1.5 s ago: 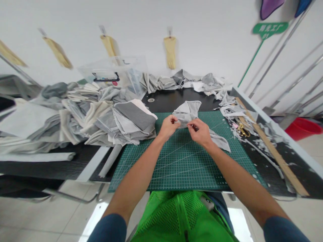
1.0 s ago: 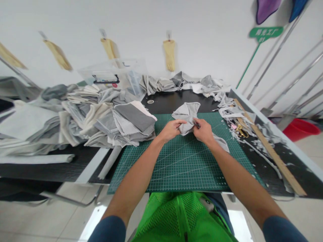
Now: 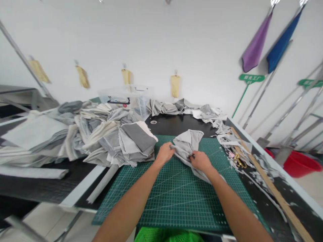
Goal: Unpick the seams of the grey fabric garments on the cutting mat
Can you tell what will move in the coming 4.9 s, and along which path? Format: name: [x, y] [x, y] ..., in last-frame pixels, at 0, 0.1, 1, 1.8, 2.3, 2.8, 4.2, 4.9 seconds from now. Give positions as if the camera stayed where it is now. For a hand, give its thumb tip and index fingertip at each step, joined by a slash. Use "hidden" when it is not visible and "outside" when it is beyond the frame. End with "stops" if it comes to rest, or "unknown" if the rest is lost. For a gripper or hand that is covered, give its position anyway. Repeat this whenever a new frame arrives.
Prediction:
grey fabric garment: [189, 148] [190, 151] [178, 182] stops
small black thread snips: [193, 156] [190, 157] [194, 150] [197, 149] [197, 151] [195, 150] stops
left hand: [173, 151]/[173, 151] [173, 149]/[173, 149] [183, 151]/[182, 144] [187, 152]/[184, 146] [185, 150]/[183, 146] [186, 150]/[185, 145] [187, 148]/[186, 147] [188, 148]/[187, 148]
right hand: [191, 157]/[192, 159] [187, 160]/[190, 164] [185, 151]/[186, 152] [188, 149]/[188, 151] [191, 146]/[190, 149] [188, 151]/[186, 150] stops

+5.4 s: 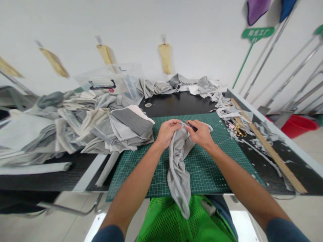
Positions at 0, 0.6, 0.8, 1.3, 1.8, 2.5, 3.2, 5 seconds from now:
grey fabric garment: [180, 159] [180, 159] [180, 159] [180, 159] [181, 158] [178, 143] [185, 147] [192, 143]
small black thread snips: [191, 126] [191, 126] [191, 126] [193, 126] [196, 124] [199, 122] [195, 124] [198, 127]
left hand: [183, 126]/[182, 123] [185, 127]/[186, 125] [184, 127]/[186, 125] [184, 126]/[185, 126] [186, 130]/[182, 123] [178, 133]/[176, 135] [184, 132]/[184, 135] [179, 130]/[179, 129]
right hand: [186, 127]/[185, 124] [186, 128]/[185, 127] [186, 128]/[185, 127] [188, 125]/[186, 127] [189, 124]/[191, 127] [196, 122]/[195, 124] [191, 125]/[188, 120] [195, 128]/[196, 132]

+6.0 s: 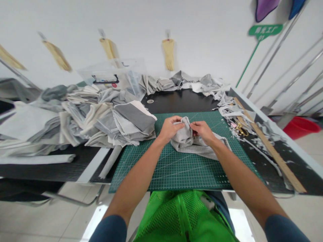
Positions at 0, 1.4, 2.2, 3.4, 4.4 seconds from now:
small black thread snips: [194, 132] [192, 128] [193, 126] [196, 125] [198, 124]
left hand: [185, 125]/[185, 122] [186, 124]/[177, 123] [187, 122]/[186, 121] [188, 125]/[187, 122] [187, 125]/[186, 125]
right hand: [189, 124]/[193, 131] [189, 122]/[189, 128] [188, 124]/[186, 126] [188, 123]/[188, 125] [190, 120]/[190, 124]

